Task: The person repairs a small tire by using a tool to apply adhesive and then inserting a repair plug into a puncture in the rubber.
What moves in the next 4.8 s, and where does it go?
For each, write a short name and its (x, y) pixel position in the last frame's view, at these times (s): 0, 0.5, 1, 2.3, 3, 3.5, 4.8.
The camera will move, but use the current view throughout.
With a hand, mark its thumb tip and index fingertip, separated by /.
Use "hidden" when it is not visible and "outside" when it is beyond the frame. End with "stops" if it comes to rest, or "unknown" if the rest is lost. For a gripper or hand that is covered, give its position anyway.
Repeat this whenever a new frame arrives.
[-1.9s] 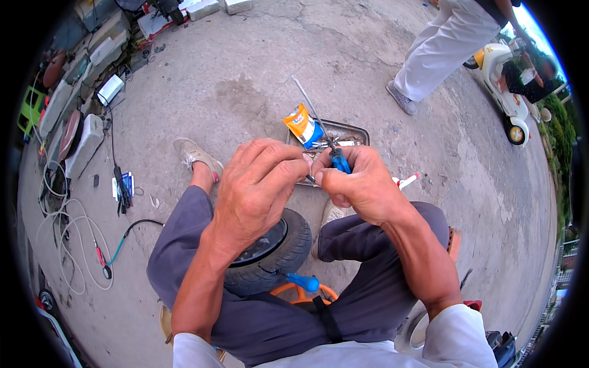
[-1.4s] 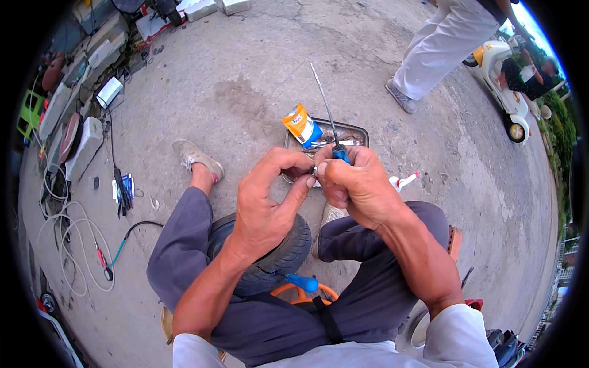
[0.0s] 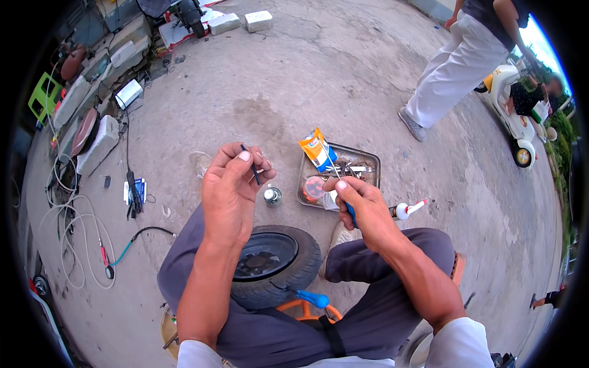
blue-handled plug insertion needle: (343, 191) (338, 204) (330, 205) (323, 205) (316, 204) (318, 193) (313, 211)
black rubber tire plug strip: (251, 165) (254, 169) (286, 167) (280, 171) (276, 174) (278, 171) (309, 189)
left hand: (242, 153)/(244, 153) (254, 157)/(251, 153) (286, 173)/(284, 167) (281, 174)/(280, 174) (278, 176)/(276, 177) (279, 173)/(280, 172) (305, 191)/(307, 185)
right hand: (334, 184)/(325, 190) (329, 195)/(320, 195) (327, 198)/(310, 199) (318, 212)/(308, 202) (320, 218)/(313, 202) (332, 209)/(320, 182) (321, 196)/(321, 182)

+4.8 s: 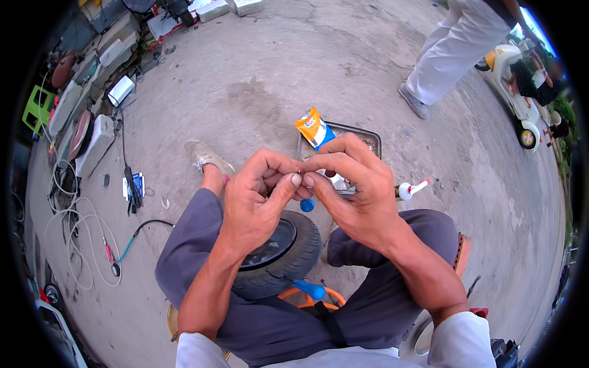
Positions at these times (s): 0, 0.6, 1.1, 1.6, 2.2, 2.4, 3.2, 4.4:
blue-handled plug insertion needle: (306, 197) (311, 210) (306, 220) (288, 212) (265, 217) (252, 214) (261, 222) (263, 152)
black rubber tire plug strip: (300, 173) (310, 181) (290, 191) (274, 181) (282, 150) (296, 157) (278, 161) (273, 142)
left hand: (296, 176)/(298, 168) (304, 185)/(306, 177) (303, 194)/(302, 181) (286, 184)/(277, 172) (270, 161)/(275, 177) (259, 160)/(262, 174) (272, 166)/(276, 179) (264, 150)/(273, 161)
right hand: (313, 180)/(311, 165) (315, 184)/(323, 175) (314, 191)/(324, 181) (303, 183)/(311, 178) (298, 182)/(315, 176) (325, 173)/(342, 167) (297, 191)/(307, 187) (337, 175)/(345, 173)

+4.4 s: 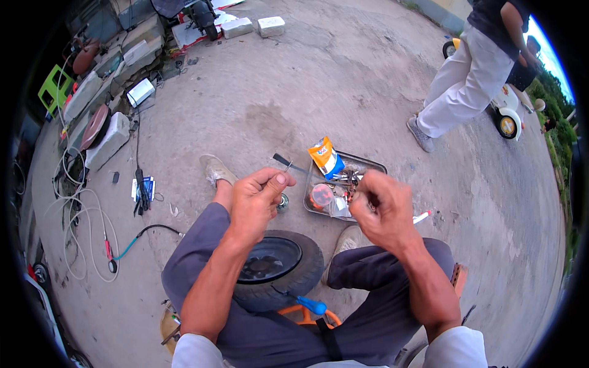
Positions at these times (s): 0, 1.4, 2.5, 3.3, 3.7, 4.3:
blue-handled plug insertion needle: (284, 175) (301, 185) (304, 183) (337, 173) (310, 192) (291, 198)
black rubber tire plug strip: (294, 167) (311, 179) (308, 173) (294, 186) (290, 190) (280, 200)
left hand: (286, 173)/(292, 184) (302, 189)/(307, 194) (305, 184)/(311, 193) (278, 203)/(273, 188) (274, 209)/(275, 194) (270, 206)/(272, 191)
right hand: (350, 201)/(357, 200) (334, 196)/(341, 195) (324, 203)/(334, 196) (346, 178)/(343, 171) (314, 193)/(315, 189) (290, 200)/(295, 196)

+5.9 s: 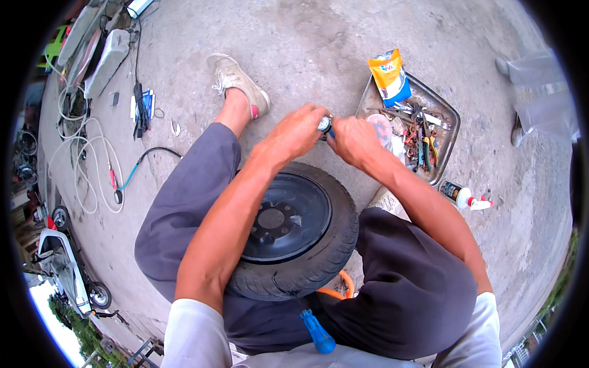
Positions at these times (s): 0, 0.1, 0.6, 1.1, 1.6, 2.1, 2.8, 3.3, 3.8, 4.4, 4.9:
blue-handled plug insertion needle: (331, 132) (332, 128) (332, 127) (338, 124) (345, 130) (355, 133) (358, 131) (356, 129) (355, 138) (353, 143) (369, 153)
silver glue can cap with brush: (324, 123) (324, 124) (322, 124) (321, 125) (311, 117) (305, 113) (301, 110) (306, 113) (308, 117) (310, 118) (301, 113)
left hand: (318, 135)/(325, 116) (318, 136)/(326, 117) (316, 135)/(324, 115) (315, 136)/(324, 114) (303, 128)/(312, 107) (302, 124)/(308, 105) (299, 122)/(303, 102) (304, 124)/(307, 105) (307, 130)/(311, 110) (309, 130)/(312, 110) (301, 124)/(304, 104)
right hand: (335, 133)/(339, 133) (336, 131)/(340, 130) (340, 131)/(338, 125) (337, 128)/(343, 124) (349, 132)/(356, 129) (360, 132)/(360, 138) (365, 127)/(365, 138) (362, 124)/(363, 131) (348, 135)/(360, 137) (352, 145)/(362, 143) (375, 163)/(376, 152)

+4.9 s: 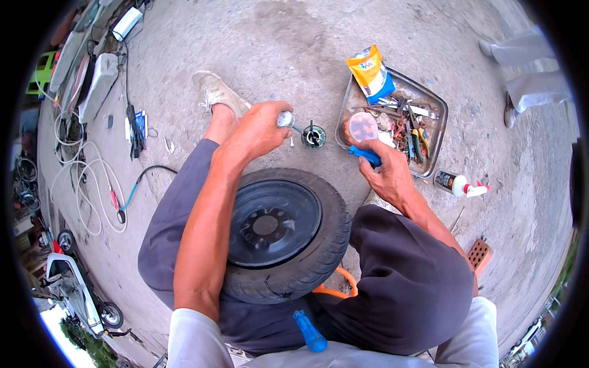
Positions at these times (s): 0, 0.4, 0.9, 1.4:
blue-handled plug insertion needle: (355, 151) (360, 156) (356, 154) (401, 137)
black rubber tire plug strip: (312, 132) (317, 143) (311, 144) (359, 97)
silver glue can cap with brush: (285, 120) (283, 120) (290, 120) (312, 134)
left hand: (286, 130)/(288, 110) (286, 131)/(287, 110) (292, 134)/(296, 112) (304, 142)/(313, 124)
right hand: (363, 160)/(363, 149) (373, 169)/(367, 157) (369, 166)/(364, 156) (402, 149)/(408, 141)

